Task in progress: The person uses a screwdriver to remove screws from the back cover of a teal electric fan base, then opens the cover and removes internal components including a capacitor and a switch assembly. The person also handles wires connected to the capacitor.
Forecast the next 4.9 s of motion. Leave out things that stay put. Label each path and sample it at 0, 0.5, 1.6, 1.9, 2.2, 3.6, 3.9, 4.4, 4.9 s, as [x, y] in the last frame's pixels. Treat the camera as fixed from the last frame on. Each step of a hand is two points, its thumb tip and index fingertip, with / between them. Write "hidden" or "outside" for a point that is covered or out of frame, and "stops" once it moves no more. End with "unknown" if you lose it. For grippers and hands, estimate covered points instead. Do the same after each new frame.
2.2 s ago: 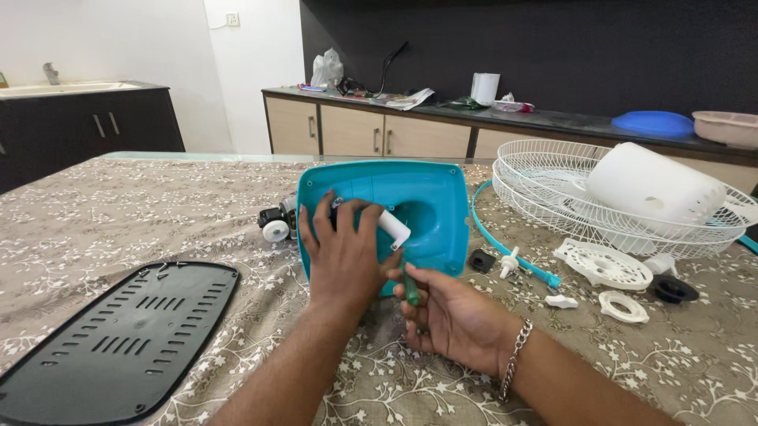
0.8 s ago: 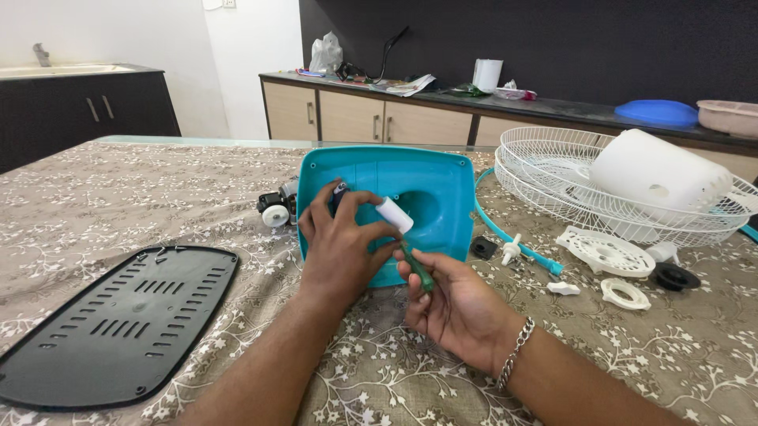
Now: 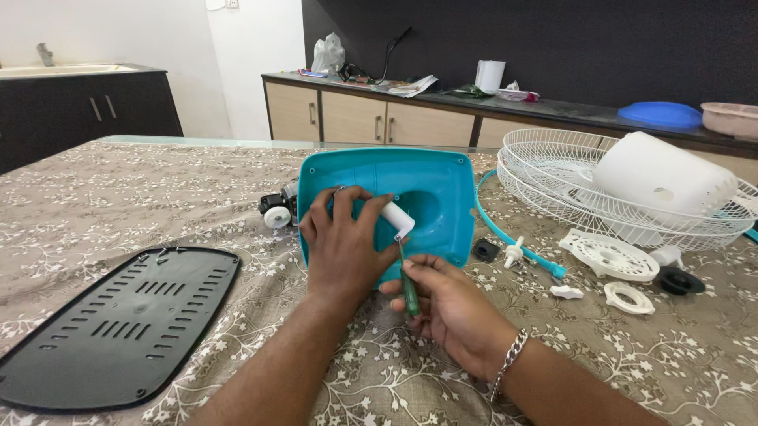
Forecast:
green-handled screwdriver: [409, 285] [424, 265] [429, 279] [432, 282] [426, 263] [430, 271] [428, 261] [412, 271] [417, 261]
white cylindrical capacitor with wires: [397, 218] [402, 227] [401, 221] [404, 223] [401, 218] [397, 220] [388, 237] stops
left hand: [398, 249]/[388, 200] [402, 259]/[398, 214] [402, 263]/[405, 221] [406, 257]/[408, 223] [400, 251]/[406, 223] [403, 260]/[404, 220] [401, 252]/[399, 246] [403, 251]/[397, 244] [398, 254]/[398, 234]
right hand: [411, 262]/[401, 264] [422, 246]/[410, 259] [421, 254]/[395, 260] [423, 257]/[405, 271] [423, 269]/[427, 285] [414, 247]/[410, 268] [420, 232]/[408, 261] [404, 294]/[408, 272] [419, 289]/[409, 272]

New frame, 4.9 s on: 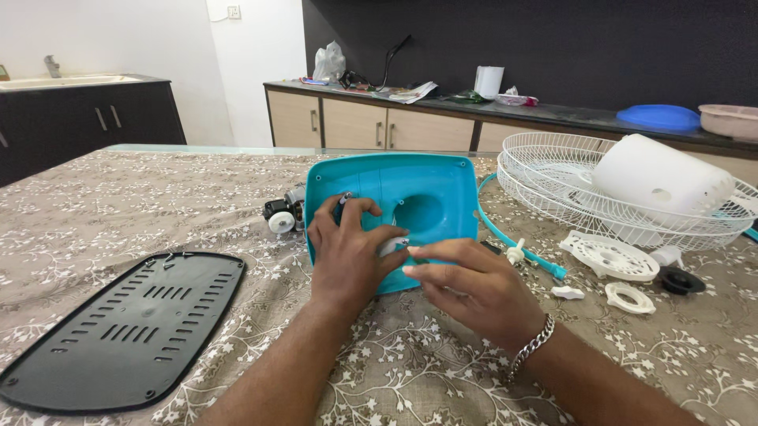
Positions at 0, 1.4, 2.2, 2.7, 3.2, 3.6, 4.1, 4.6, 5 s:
green-handled screwdriver: [420, 263] hidden [425, 269] [426, 277] [442, 250] [432, 272] [443, 262] [428, 258] [432, 257]
white cylindrical capacitor with wires: [392, 245] [389, 247] [389, 246] [385, 248] [393, 259] [390, 263] [403, 257] [406, 255] [413, 254]
left hand: [402, 257]/[401, 237] [399, 258]/[398, 242] [399, 255]/[400, 241] [395, 254]/[400, 243] [411, 251]/[403, 245] [403, 255]/[399, 245] [406, 241]/[397, 233] stops
right hand: [423, 291]/[413, 274] [421, 303]/[401, 288] [420, 301]/[409, 289] [419, 293]/[406, 265] [431, 253]/[429, 248] [418, 280]/[414, 271] [406, 276]/[422, 239] [404, 264]/[403, 251] [409, 256]/[407, 262]

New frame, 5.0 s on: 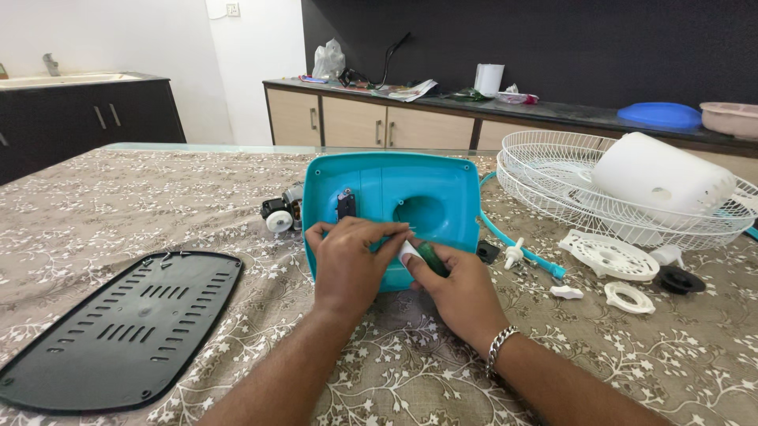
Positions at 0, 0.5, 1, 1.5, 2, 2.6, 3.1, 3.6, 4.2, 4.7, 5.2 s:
green-handled screwdriver: [430, 257] [435, 253] [436, 254] [438, 257] [456, 246] [467, 247] [444, 262] [408, 214] [374, 192] [357, 235] [365, 228]
white cylindrical capacitor with wires: [410, 254] [418, 252] [409, 249] [405, 253] [428, 239] [435, 244] [421, 265] [422, 274] stops
small metal screw: [410, 230] [412, 231] [350, 178] hidden hidden hidden hidden hidden hidden hidden hidden
left hand: [405, 238]/[404, 232] [410, 243]/[408, 231] [345, 187]/[341, 175] [225, 278]/[222, 258] [220, 227]/[214, 216] [313, 178]/[309, 187] [310, 193]/[316, 189] [359, 200]/[350, 181] [350, 200]/[340, 182] [363, 204]/[349, 186] [359, 204]/[347, 186]
right hand: [406, 257]/[404, 262] [415, 253]/[410, 251] [413, 257]/[412, 244] [414, 258]/[413, 244] [431, 246]/[444, 235] [444, 242]/[452, 233] [415, 281]/[443, 255] [416, 181]/[396, 189] [382, 199]/[355, 204] [376, 238]/[350, 231] [372, 211]/[344, 213]

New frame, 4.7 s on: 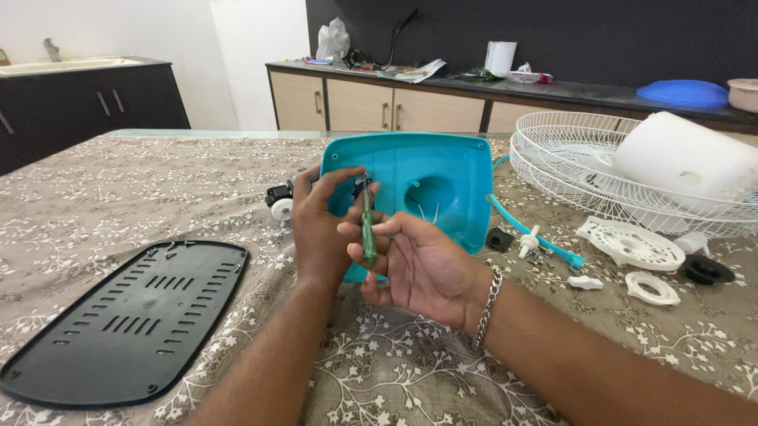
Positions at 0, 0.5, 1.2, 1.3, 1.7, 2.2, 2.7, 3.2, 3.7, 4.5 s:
green-handled screwdriver: [367, 225] [376, 217] [387, 197] [390, 199] [365, 213] [370, 208] [373, 204] [376, 201] [378, 197] [369, 190]
left hand: [374, 191]/[359, 172] [370, 192]/[356, 172] [366, 197]/[362, 167] [367, 197]/[365, 170] [356, 194]/[356, 172] [360, 204]/[361, 170] [367, 198]/[355, 166] stops
right hand: [388, 228]/[361, 220] [384, 199]/[354, 201] [398, 183]/[396, 179] [393, 180]/[388, 177] [359, 188]/[352, 185] [354, 221]/[363, 196] [374, 214]/[350, 190] [387, 214]/[360, 189] [376, 221]/[352, 202] [372, 223]/[352, 205]

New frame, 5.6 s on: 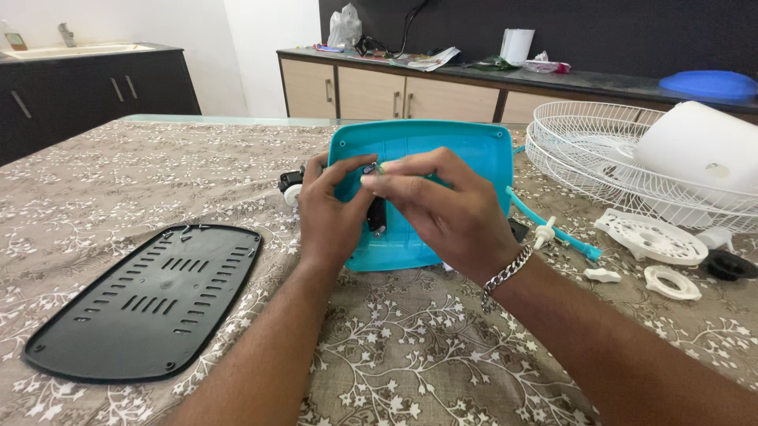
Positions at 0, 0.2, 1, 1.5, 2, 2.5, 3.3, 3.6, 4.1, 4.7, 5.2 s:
teal fan base: [419, 195] [420, 195] [421, 197] [424, 194] [424, 194] [424, 194] [430, 194] [439, 189] [427, 165] [417, 165] [421, 172]
green-handled screwdriver: [380, 170] [393, 164] [443, 138] [403, 203] [394, 240] [400, 233] [432, 218] [430, 196] [401, 240] [406, 247] [415, 240]
small metal screw: [372, 167] [375, 166] [386, 162] [382, 148] hidden hidden hidden hidden hidden hidden hidden
left hand: [375, 178]/[368, 157] [376, 178]/[368, 157] [380, 174]/[380, 156] [382, 160]/[369, 152] [253, 235]/[241, 237] [234, 215]/[214, 232] [386, 209]/[384, 217] [397, 202]/[385, 199] [385, 190]/[377, 193] [379, 188]/[367, 190] [385, 192]/[370, 193]
right hand: [382, 193]/[366, 177] [405, 198]/[378, 178] [426, 143]/[425, 125] [388, 209]/[396, 198] [383, 248]/[392, 244] [386, 238]/[403, 242] [453, 177]/[425, 209] [437, 198]/[435, 196] [413, 231]/[384, 232] [406, 223]/[383, 239] [409, 219]/[382, 233]

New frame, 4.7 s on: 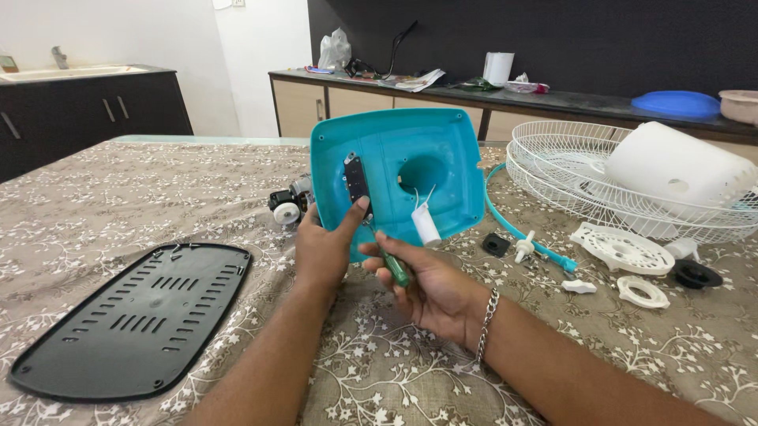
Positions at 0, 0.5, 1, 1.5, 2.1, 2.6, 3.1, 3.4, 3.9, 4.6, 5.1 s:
teal fan base: [398, 181] [402, 188] [405, 189] [404, 190] [409, 193] [416, 193] stops
green-handled screwdriver: [390, 259] [398, 252] [396, 253] [397, 254] [401, 259] [392, 242] [406, 265] [400, 234] [401, 236] [397, 245] [374, 253]
left hand: [363, 202]/[352, 204] [369, 207]/[355, 207] [371, 209]/[351, 206] [372, 208]/[352, 203] [370, 208]/[358, 210] [383, 224]/[365, 210] [374, 236]/[364, 213] [371, 243]/[363, 208] [375, 240]/[365, 208] [372, 245]/[366, 216] [370, 243]/[372, 225]
right hand: [389, 236]/[367, 251] [392, 232]/[367, 246] [388, 235]/[368, 249] [388, 238]/[367, 254] [392, 238]/[368, 249] [398, 251]/[391, 261] [395, 217]/[372, 245] [383, 250]/[375, 235] [386, 244]/[388, 234] [383, 248]/[382, 237] [374, 268]/[365, 243]

